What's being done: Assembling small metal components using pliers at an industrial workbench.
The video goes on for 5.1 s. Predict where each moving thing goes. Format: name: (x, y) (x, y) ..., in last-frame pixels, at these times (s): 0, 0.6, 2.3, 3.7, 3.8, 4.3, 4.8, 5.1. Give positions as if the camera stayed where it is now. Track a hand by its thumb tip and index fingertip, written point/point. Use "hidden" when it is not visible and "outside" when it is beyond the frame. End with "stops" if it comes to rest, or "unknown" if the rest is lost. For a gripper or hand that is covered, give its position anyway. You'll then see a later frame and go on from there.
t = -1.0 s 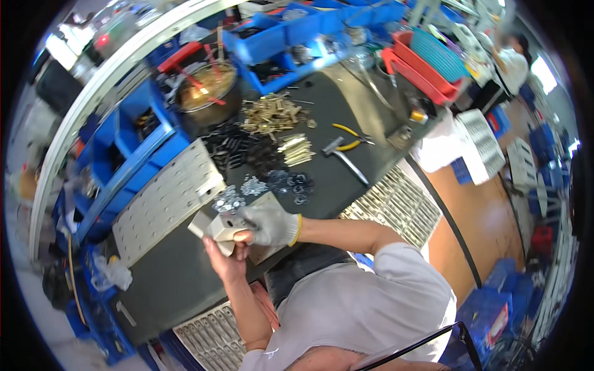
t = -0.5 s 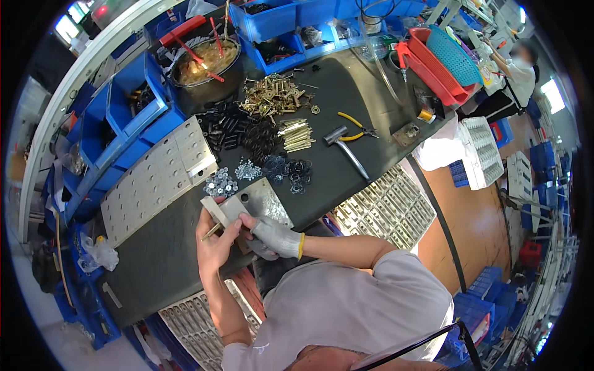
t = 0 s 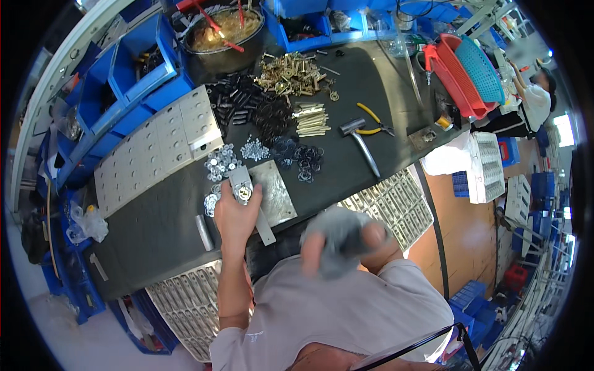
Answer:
metal lock plate with lever handle: (245, 195) (244, 197) (251, 206) (251, 205) (253, 205) (248, 198) stops
yellow-handled pliers: (374, 123) (374, 123) (239, 177) (231, 191) (223, 186) (274, 164) (286, 162) (292, 168)
left hand: (255, 187)/(235, 185) (249, 202)/(224, 179) (249, 205)/(242, 188) (271, 205)/(244, 185) (270, 203)/(245, 186) (270, 197)/(231, 184) (308, 210)/(298, 192) (303, 208)/(294, 188)
right hand: (375, 238)/(303, 266) (364, 168)/(340, 161) (251, 161)/(221, 161) (235, 195)/(233, 197) (230, 189)/(227, 196) (303, 167)/(275, 156) (294, 158)/(286, 150) (302, 162)/(285, 163)

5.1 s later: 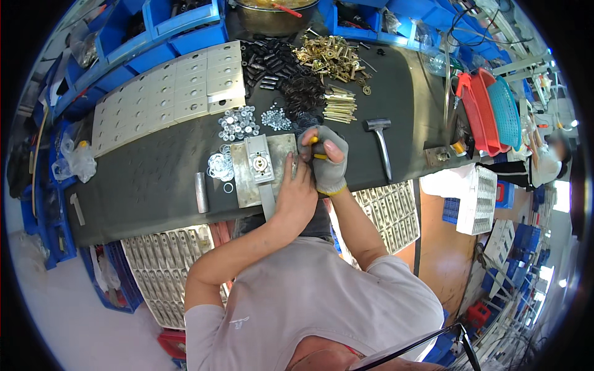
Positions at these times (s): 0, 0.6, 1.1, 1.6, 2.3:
yellow-handled pliers: (316, 147) (365, 130) (333, 149) hidden hidden
crumpled clear plastic bag: (75, 161) (75, 161) (75, 161) (73, 160) (91, 160)
left hand: (310, 190)/(306, 169) (317, 187)/(312, 164) (299, 206)/(294, 185) (59, 164)/(59, 160) (85, 137)/(84, 137)
right hand: (330, 144)/(309, 141) (345, 125)/(345, 116) (323, 158)/(336, 129) (342, 142)/(347, 146) (347, 146)/(348, 148)

